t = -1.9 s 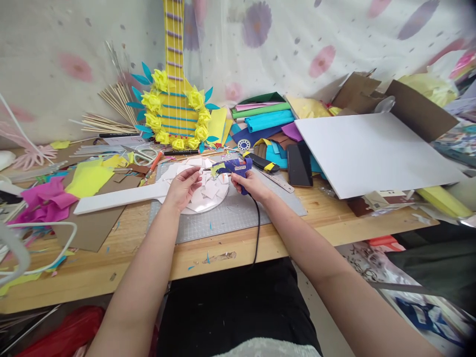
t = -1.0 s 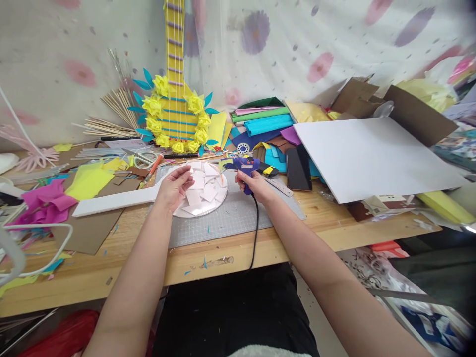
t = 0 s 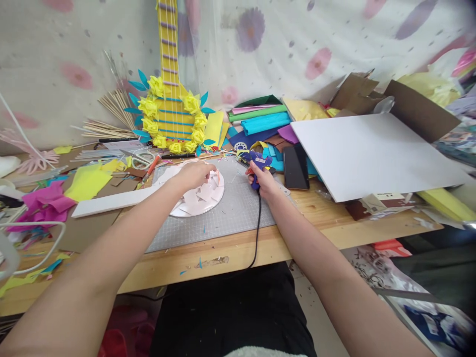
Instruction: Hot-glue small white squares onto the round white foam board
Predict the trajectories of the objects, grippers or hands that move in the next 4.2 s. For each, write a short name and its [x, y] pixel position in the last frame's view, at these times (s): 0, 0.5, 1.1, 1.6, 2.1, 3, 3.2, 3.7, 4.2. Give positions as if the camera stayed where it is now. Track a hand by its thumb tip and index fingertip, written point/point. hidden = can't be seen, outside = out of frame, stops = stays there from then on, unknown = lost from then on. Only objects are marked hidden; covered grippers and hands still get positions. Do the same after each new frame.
blue hot glue gun: [255, 162] [256, 162] [255, 162] [253, 162] [252, 164] [246, 167] stops
left hand: [204, 179]/[215, 173] [206, 183]/[212, 183] [206, 181]/[213, 171] [204, 180]/[214, 172] [202, 179]/[214, 169] [148, 180]/[151, 180] [153, 179]/[154, 179] [156, 178]/[159, 173] [156, 180]/[160, 174]
right hand: [250, 160]/[252, 168] [250, 161]/[252, 169] [249, 161]/[251, 169] [249, 161]/[251, 169] [242, 167]/[247, 171] [238, 173]/[242, 172] stops

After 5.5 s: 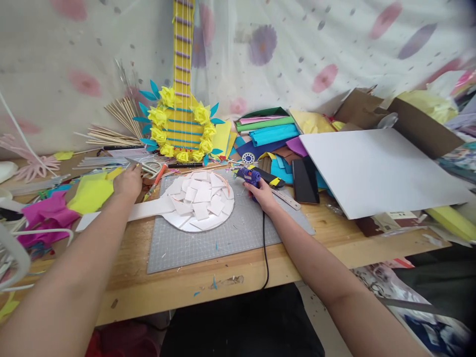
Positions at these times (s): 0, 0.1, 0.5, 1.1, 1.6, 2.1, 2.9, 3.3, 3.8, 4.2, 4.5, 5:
blue hot glue gun: [250, 177] [251, 177] [243, 178] [243, 173] [243, 174] [253, 176] [247, 178] [243, 178] [243, 177] [244, 174] [260, 172] [249, 172]
long translucent glue stick: hidden hidden [130, 155] [175, 171] [178, 171] [188, 175] [173, 193] [176, 193] [179, 196] [187, 205] [345, 194] [314, 199]
right hand: [244, 183]/[247, 181] [245, 183]/[249, 182] [238, 185]/[242, 178] [238, 176]/[246, 172] [235, 170]/[245, 172] [243, 173]/[253, 173] [239, 180]/[253, 175] [235, 182]/[249, 177] [235, 182]/[248, 176] [236, 176]/[248, 174] [253, 169]/[256, 172] [244, 174]/[246, 174]

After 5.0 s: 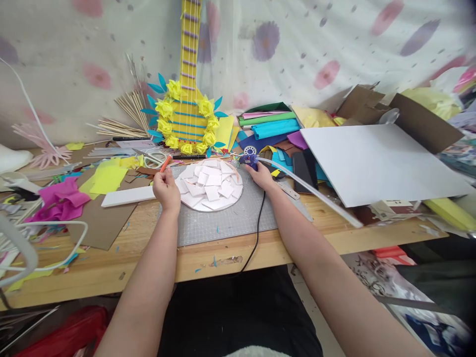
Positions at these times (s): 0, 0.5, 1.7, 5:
large white foam sheet: [378, 164] [378, 164] [378, 164] [172, 213]
long translucent glue stick: [312, 189] [320, 182] [318, 189] [318, 189]
left hand: [167, 168]/[169, 180] [161, 170]/[174, 181] [196, 144]/[201, 161] unknown
right hand: [245, 165]/[247, 166] [246, 171]/[251, 165] [329, 159]/[316, 157] [235, 183]/[234, 188]

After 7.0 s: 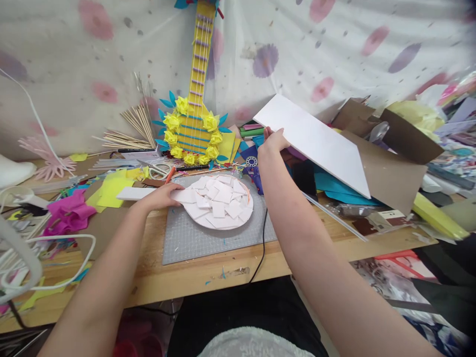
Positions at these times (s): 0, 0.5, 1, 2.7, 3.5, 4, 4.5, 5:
round white foam board with long neck: [214, 201] [222, 205] [226, 205] [226, 205] [229, 205] [221, 208] [216, 205] [216, 205]
large white foam sheet: [316, 142] [343, 162] [341, 165] [341, 165] [341, 165] [341, 165] [342, 162] [358, 146]
left hand: [182, 204]/[184, 191] [188, 209]/[190, 195] [163, 187]/[160, 185] [172, 188]/[169, 184] [216, 190]/[212, 180] [204, 199]/[204, 183] [202, 182]/[201, 174] [206, 136]/[207, 145]
right hand: [284, 129]/[283, 130] [295, 136]/[297, 132] [239, 138]/[242, 134] [257, 191]/[254, 190] [252, 184]/[255, 181] [253, 189]/[255, 181] [303, 182]/[303, 166] [347, 155]/[331, 143]

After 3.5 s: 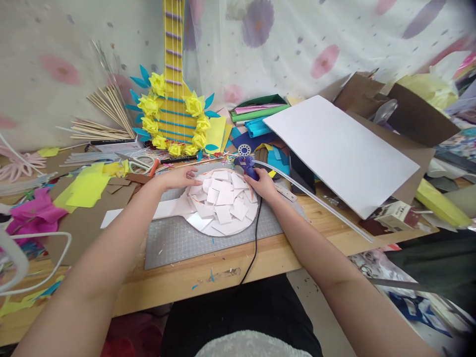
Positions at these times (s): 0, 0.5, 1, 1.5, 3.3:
round white foam board with long neck: [219, 200] [209, 204] [204, 201] [204, 201] [202, 207]
large white foam sheet: [341, 152] [341, 152] [343, 148] [364, 129] [196, 20]
left hand: [203, 184]/[200, 173] [191, 195]/[192, 177] [188, 176]/[187, 167] [184, 122]/[187, 133] [172, 202]/[167, 190]
right hand: [244, 176]/[247, 172] [246, 181]/[247, 172] [299, 172]/[300, 154] [351, 140]/[333, 126] [211, 140]/[221, 120]

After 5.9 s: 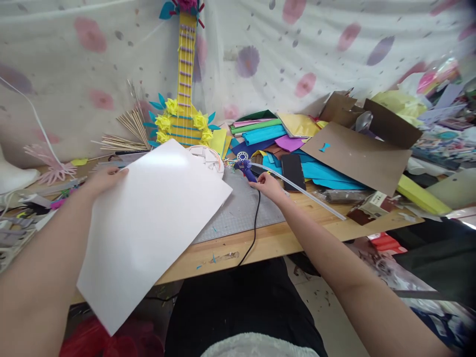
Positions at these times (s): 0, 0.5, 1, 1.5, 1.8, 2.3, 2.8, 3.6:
round white foam board with long neck: [199, 165] [199, 165] [191, 167] [184, 158] [170, 150] [152, 145] [152, 147] [153, 151]
large white foam sheet: hidden [169, 246] [178, 243] [176, 243] [173, 247] [176, 245] [183, 241] [186, 238]
right hand: [248, 184]/[258, 183] [249, 184]/[254, 181] [218, 175]/[218, 173] [218, 180]/[226, 170] [219, 186]/[216, 180] [210, 174]/[209, 172] [204, 167]/[203, 166] [264, 180]/[262, 176]

